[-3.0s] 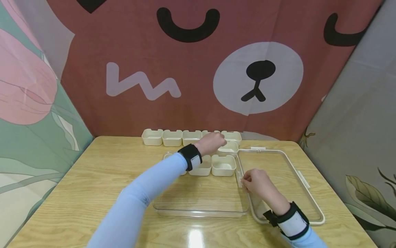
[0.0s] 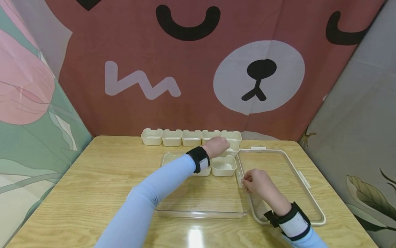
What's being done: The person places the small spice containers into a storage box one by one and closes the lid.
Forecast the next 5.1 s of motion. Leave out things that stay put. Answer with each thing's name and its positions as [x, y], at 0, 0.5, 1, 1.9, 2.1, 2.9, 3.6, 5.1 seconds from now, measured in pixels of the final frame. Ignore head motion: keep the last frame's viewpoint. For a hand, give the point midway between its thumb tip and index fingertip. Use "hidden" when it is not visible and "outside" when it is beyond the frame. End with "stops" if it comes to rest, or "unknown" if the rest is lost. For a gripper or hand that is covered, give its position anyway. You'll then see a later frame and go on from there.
small cream spice container: [231, 147] [231, 147] [232, 146] [223, 143] [221, 143] [215, 146] [205, 152] [184, 174]
left hand: [224, 149] [227, 147] [225, 146] [213, 143] [210, 144] [203, 149] [192, 157] [170, 180]

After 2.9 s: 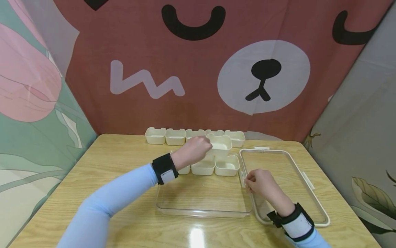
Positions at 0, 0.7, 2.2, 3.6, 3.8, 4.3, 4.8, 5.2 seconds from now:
small cream spice container: [219, 145] [209, 152] [188, 173] [178, 178] stops
left hand: [207, 148] [195, 156] [174, 178] [166, 185] stops

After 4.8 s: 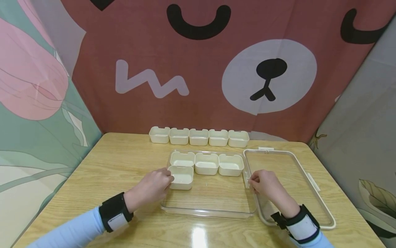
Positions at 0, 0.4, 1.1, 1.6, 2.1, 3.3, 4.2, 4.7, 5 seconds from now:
left hand: [170, 185] [171, 184] [172, 184] [175, 177] [167, 155] [159, 133] [156, 136] stops

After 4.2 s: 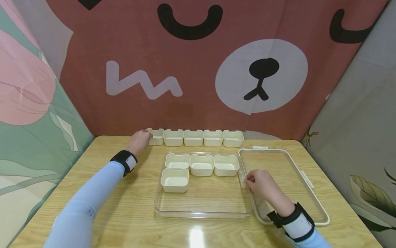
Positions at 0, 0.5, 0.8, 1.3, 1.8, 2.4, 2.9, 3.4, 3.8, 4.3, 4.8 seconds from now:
small cream spice container: [155, 137] [154, 137] [153, 136] [153, 135] [156, 135] [163, 139] [170, 142] [179, 147] [188, 152] [196, 157] [203, 163]
left hand: [150, 138] [149, 139] [148, 138] [149, 137] [152, 140] [159, 144] [165, 148] [174, 153] [182, 157] [189, 164] [191, 168]

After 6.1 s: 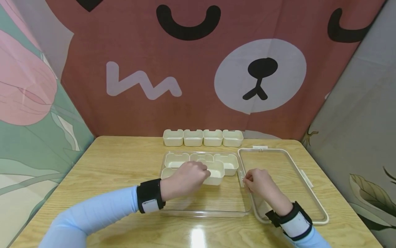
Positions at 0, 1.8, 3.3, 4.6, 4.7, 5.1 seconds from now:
small cream spice container: [210, 173] [204, 179] stops
left hand: [202, 176] [197, 184] [196, 184] [190, 163] [188, 160] [180, 151]

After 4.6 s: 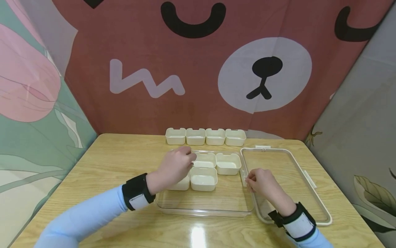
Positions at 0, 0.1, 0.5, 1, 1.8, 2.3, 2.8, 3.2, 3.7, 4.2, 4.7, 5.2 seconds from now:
left hand: [193, 163] [191, 159] [183, 150] [176, 143] [174, 135] [174, 136] [173, 137] [172, 138] [171, 138] [171, 136] [173, 135] [176, 138]

